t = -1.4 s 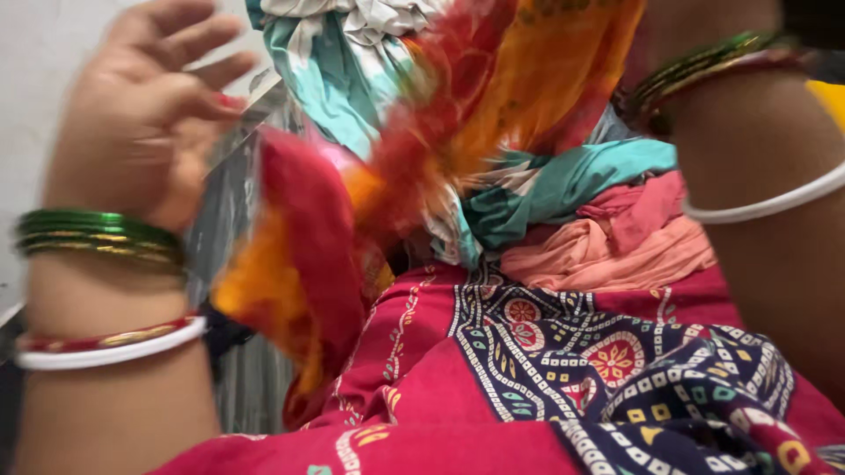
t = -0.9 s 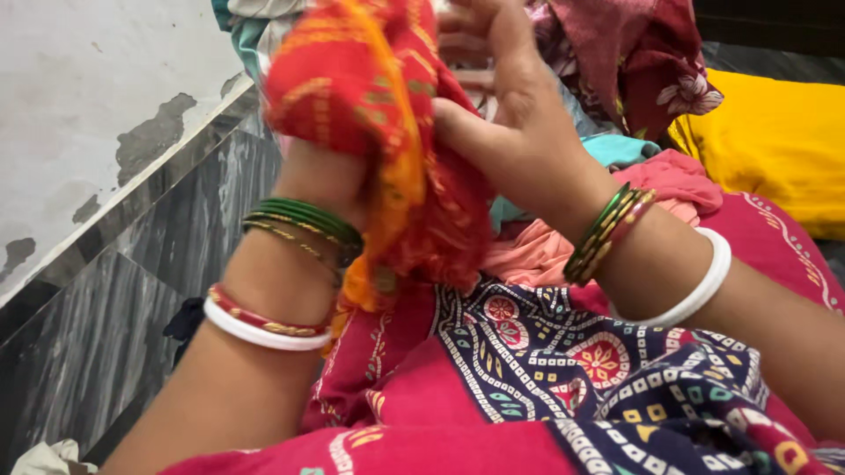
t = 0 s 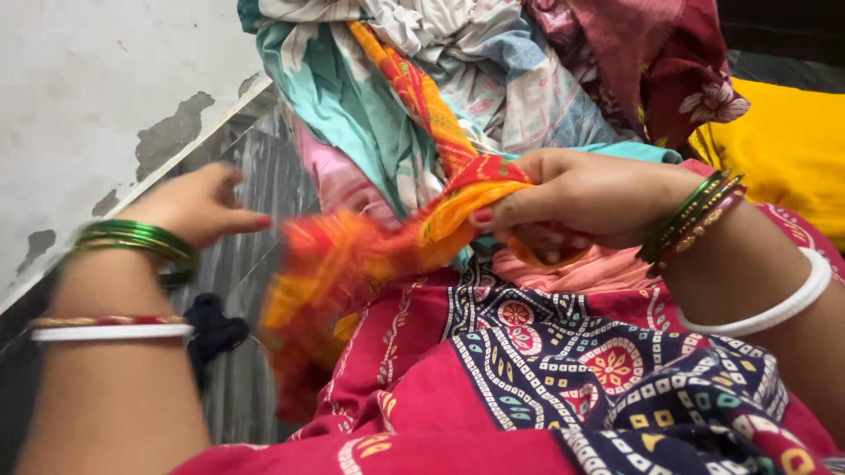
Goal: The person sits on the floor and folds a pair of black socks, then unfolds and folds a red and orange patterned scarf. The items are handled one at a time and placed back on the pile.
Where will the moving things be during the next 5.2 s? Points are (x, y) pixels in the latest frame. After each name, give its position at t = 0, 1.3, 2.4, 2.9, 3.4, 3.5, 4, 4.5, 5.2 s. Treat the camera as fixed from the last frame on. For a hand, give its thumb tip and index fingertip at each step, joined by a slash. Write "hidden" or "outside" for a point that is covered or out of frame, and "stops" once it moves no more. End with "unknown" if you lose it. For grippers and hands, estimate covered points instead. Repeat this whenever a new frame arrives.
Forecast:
red and orange patterned scarf: (403, 237) (338, 217) (488, 187) (480, 176) (518, 143) (525, 151) (481, 236) (475, 210) (474, 206)
left hand: (268, 215)/(246, 163) (111, 146)/(95, 119) (484, 132)/(484, 95) (477, 13)/(491, 25) (474, 54)/(448, 52) (481, 84)/(456, 57) (513, 86)/(533, 24) (508, 80)/(512, 74) (301, 178)/(299, 189)
right hand: (477, 220)/(494, 239) (552, 172)/(549, 171) outside (572, 26)/(571, 2) outside outside (616, 69)/(579, 66) (567, 68)/(549, 60) (751, 6)/(744, 11)

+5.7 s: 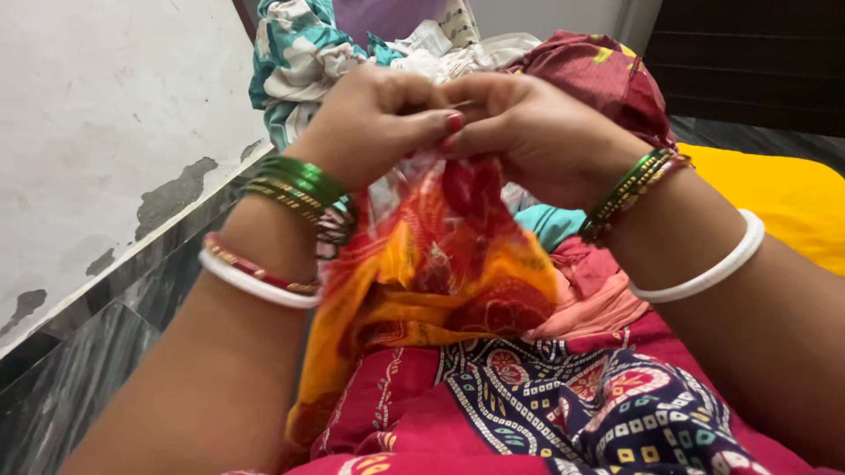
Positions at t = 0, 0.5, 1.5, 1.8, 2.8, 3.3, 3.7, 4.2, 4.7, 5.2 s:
red and orange patterned scarf: (429, 270) (480, 215) (466, 244) (468, 243) (477, 232) (451, 193) (434, 223) (461, 248) (472, 261) (462, 206)
left hand: (444, 117)/(435, 126) (311, 197)/(312, 204) (301, 211)/(304, 213) (428, 150)/(432, 134) (509, 66)/(514, 69) (296, 47)/(307, 64) (164, 89)/(167, 106) (441, 116)/(439, 124) (437, 134)/(417, 162) (188, 138)/(191, 155)
right hand: (462, 132)/(443, 115) outside (623, 31)/(615, 55) (469, 92)/(478, 118) (513, 99)/(518, 87) unknown

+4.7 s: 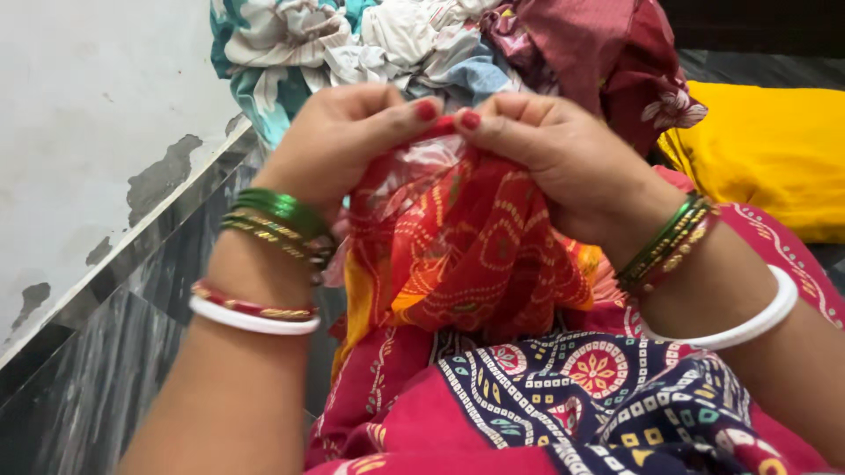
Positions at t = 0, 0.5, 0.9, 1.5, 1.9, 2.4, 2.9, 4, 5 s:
red and orange patterned scarf: (462, 244) (449, 188) (413, 216) (443, 262) (460, 191) (375, 188) (426, 210) (451, 251) (434, 232)
left hand: (417, 112)/(399, 144) (153, 131)/(159, 150) (125, 64)/(132, 65) (426, 129)/(417, 145) (203, 135)/(211, 151) (15, 66)/(22, 64) (83, 180)/(96, 171) (392, 163)/(393, 154) (295, 153)/(284, 158)
right hand: (478, 106)/(474, 126) outside (673, 40)/(640, 49) (463, 147)/(446, 150) outside outside outside/(705, 21) (438, 88)/(434, 114) (416, 93)/(425, 121)

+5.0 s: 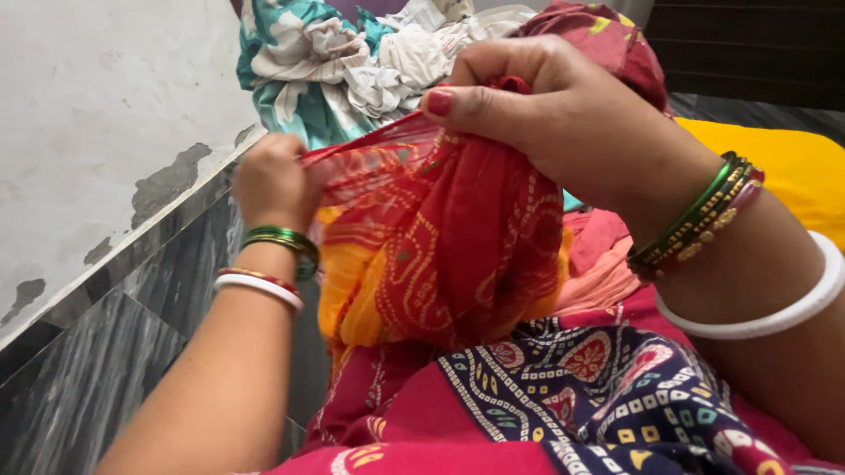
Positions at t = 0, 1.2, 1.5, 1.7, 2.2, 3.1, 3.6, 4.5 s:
red and orange patterned scarf: (449, 237) (404, 223) (427, 242) (422, 253) (460, 282) (456, 248) (449, 242) (463, 274)
left hand: (317, 154)/(306, 158) (106, 27)/(120, 29) (165, 67)/(176, 83) (194, 84)/(196, 94) (459, 182)/(451, 186) (327, 186)/(321, 206) (236, 185)/(229, 189) (432, 176)/(424, 186)
right hand: (446, 100)/(452, 128) (724, 71)/(707, 90) (708, 103)/(691, 122) (684, 134)/(673, 144) (484, 212)/(473, 203) (564, 114)/(554, 121) (644, 97)/(638, 108) (462, 177)/(457, 190)

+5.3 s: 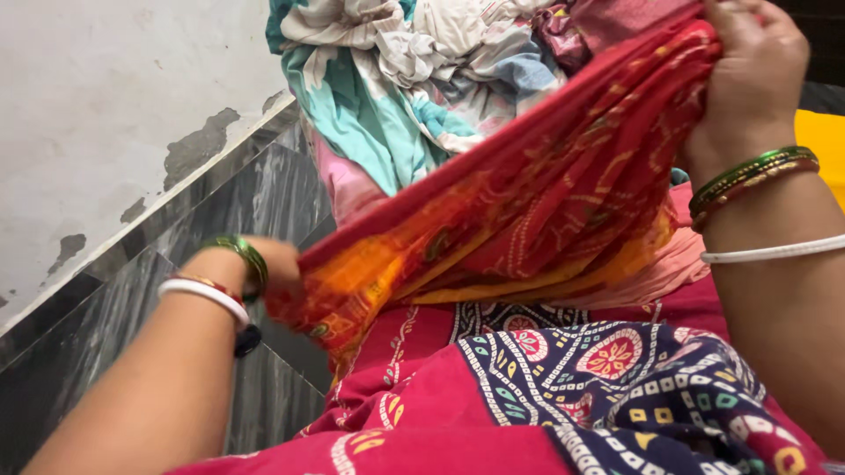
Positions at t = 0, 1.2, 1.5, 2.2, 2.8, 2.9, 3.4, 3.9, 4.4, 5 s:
red and orange patterned scarf: (522, 205) (551, 227) (555, 227) (577, 225) (525, 226) (517, 235) (483, 244) (468, 203) (464, 220) (498, 222)
left hand: (298, 300)/(291, 292) (328, 341)/(319, 327) (386, 261)/(388, 257) (458, 255)/(443, 253) (354, 150)/(357, 152) (370, 119)/(368, 123) (471, 143)/(468, 144) (311, 142)/(320, 150) (234, 166)/(253, 173) (292, 190)/(296, 184)
right hand: outside/(719, 12) (747, 112)/(731, 115) (742, 118)/(726, 121) (751, 120)/(739, 125) (723, 102)/(706, 119) (692, 86)/(675, 107) (472, 156)/(456, 135) (580, 64)/(567, 56) (684, 59)/(679, 62) (679, 97)/(674, 98)

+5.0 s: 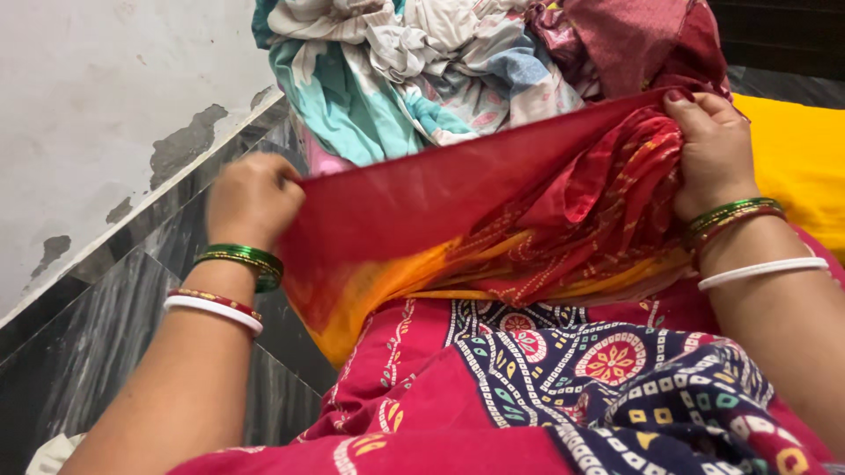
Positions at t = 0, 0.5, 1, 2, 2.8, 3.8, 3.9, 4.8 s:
red and orange patterned scarf: (495, 218) (479, 197) (500, 230) (479, 214) (429, 191) (540, 211) stops
left hand: (287, 186)/(292, 179) (226, 173)/(229, 180) (403, 131)/(390, 149) (355, 194)/(345, 208) (44, 96)/(60, 84) (416, 240)/(415, 224) (424, 239)/(423, 227) (412, 241)/(414, 230)
right hand: (673, 93)/(668, 94) (643, 33)/(641, 39) (500, 138)/(499, 154) (555, 78)/(550, 86) (646, 48)/(640, 51) (695, 123)/(682, 120) stops

